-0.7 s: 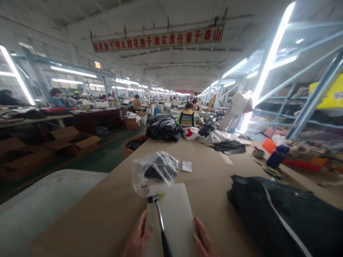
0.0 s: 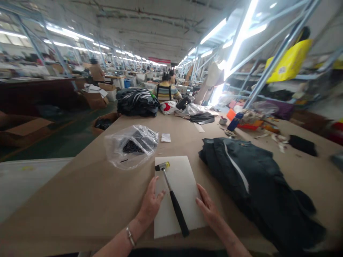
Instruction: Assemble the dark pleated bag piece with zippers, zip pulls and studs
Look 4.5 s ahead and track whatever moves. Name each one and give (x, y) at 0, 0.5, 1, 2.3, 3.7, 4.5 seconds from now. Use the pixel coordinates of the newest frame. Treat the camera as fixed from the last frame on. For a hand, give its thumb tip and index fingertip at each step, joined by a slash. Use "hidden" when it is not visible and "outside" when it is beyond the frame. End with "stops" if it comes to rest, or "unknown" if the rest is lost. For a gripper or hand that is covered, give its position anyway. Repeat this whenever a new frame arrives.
white rectangular board: (176, 195) (176, 191) (180, 189) (181, 191) (175, 165) (175, 165)
black-handled mallet: (173, 196) (173, 196) (171, 190) (215, 196) stops
dark zippered bag panel: (249, 175) (249, 175) (249, 175) (244, 169) (190, 229) (180, 223)
left hand: (163, 189)/(158, 178) (173, 185)/(165, 172) (168, 183)/(164, 174) (168, 184)/(162, 174) (194, 182)/(194, 185) (177, 187)/(172, 190)
right hand: (198, 197)/(197, 184) (202, 201)/(200, 189) (177, 208)/(175, 190) (229, 161)/(234, 158) (197, 179)/(193, 179) (193, 182)/(193, 182)

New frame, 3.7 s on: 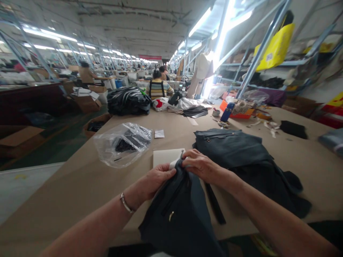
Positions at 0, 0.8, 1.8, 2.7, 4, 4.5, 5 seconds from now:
dark zippered bag panel: (177, 214) (170, 211) (168, 194) (167, 166) stops
dark zippered bag panel: (241, 157) (241, 157) (241, 157) (232, 152) (162, 201) (166, 199) (151, 204)
left hand: (179, 171)/(182, 174) (166, 177)/(162, 181) (165, 185)/(166, 172) (162, 180)/(165, 170) (156, 170)/(152, 174) (158, 170)/(154, 163) (144, 174)/(141, 170)
right hand: (185, 169)/(182, 169) (182, 172)/(183, 172) (174, 155)/(171, 153) (221, 128)/(220, 129) (186, 169)/(187, 174) (187, 169)/(188, 170) (178, 170)/(174, 166)

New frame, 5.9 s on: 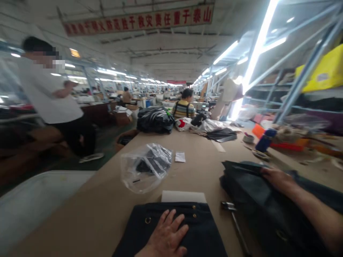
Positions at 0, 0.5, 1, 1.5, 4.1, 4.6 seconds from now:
dark zippered bag panel: (271, 200) (251, 158) outside outside (175, 216) (175, 216)
dark zippered bag panel: hidden (267, 215) (267, 215) (267, 215) hidden outside
left hand: (182, 251)/(187, 228) (182, 227)/(188, 217) outside (157, 223)/(149, 230) (184, 236)/(185, 228) (182, 223)/(181, 227)
right hand: (254, 166)/(258, 174) (272, 163)/(265, 166) outside (199, 225)/(207, 237) unknown

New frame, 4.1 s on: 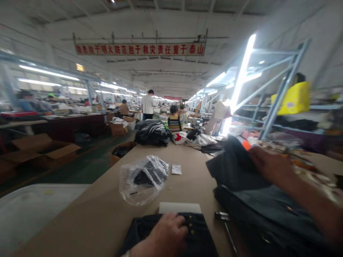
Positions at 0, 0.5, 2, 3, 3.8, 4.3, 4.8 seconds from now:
dark zippered bag panel: hidden outside outside (178, 233) stops
dark zippered bag panel: (279, 218) (279, 218) (279, 218) hidden (211, 228) outside outside
left hand: (186, 243)/(186, 236) (188, 214)/(187, 219) outside/(192, 256) outside/(191, 256) (188, 243)/(199, 229) (161, 245)/(154, 252) (172, 249)/(173, 246)

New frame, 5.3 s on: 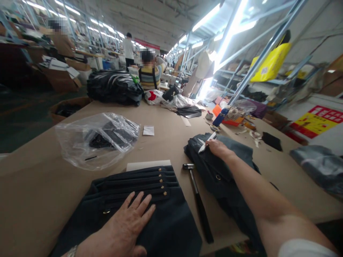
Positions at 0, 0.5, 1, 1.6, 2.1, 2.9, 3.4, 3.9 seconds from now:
dark zippered bag panel: (225, 164) (225, 164) (220, 163) hidden outside (138, 237) (137, 224) (137, 224)
dark zippered bag panel: hidden hidden hidden hidden (228, 170) (228, 170) (224, 165) (221, 166)
left hand: (137, 253)/(156, 207) (139, 254)/(156, 207) (140, 250)/(154, 210) (143, 232)/(158, 200) (110, 214)/(103, 225) outside/(159, 217) (142, 249)/(161, 205) (144, 243)/(161, 201)
right hand: (209, 144)/(206, 146) (211, 145)/(206, 143) (211, 148)/(209, 149) (180, 196)/(164, 190) (174, 211)/(175, 212) (188, 174)/(187, 174) (215, 154)/(216, 152) (214, 154)/(218, 157)

